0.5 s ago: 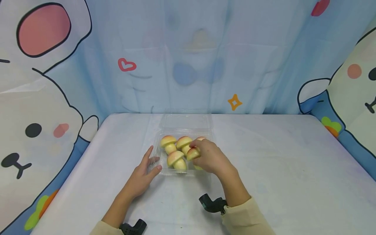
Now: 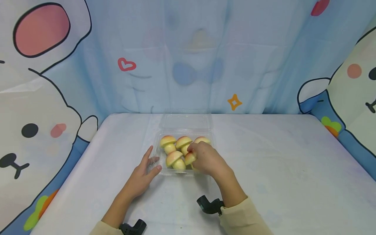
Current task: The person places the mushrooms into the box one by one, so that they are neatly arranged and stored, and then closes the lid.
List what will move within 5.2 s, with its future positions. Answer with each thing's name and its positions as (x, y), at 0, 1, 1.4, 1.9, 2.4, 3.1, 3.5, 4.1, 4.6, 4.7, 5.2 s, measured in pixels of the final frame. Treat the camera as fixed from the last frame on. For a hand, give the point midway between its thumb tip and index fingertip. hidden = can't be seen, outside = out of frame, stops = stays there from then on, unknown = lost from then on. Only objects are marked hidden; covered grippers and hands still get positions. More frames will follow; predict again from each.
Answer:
right hand: (203, 156) (202, 156) (203, 156) (203, 153) (206, 139) (218, 128) (221, 128) (222, 130) stops

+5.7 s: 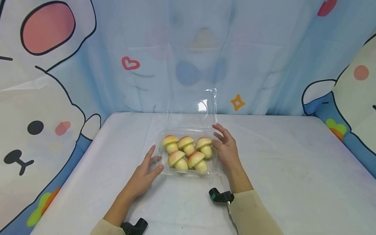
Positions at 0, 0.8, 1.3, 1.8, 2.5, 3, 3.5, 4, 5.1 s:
right hand: (223, 132) (226, 130) (227, 129) (230, 130) (230, 135) (230, 148) (228, 158) (230, 157) unknown

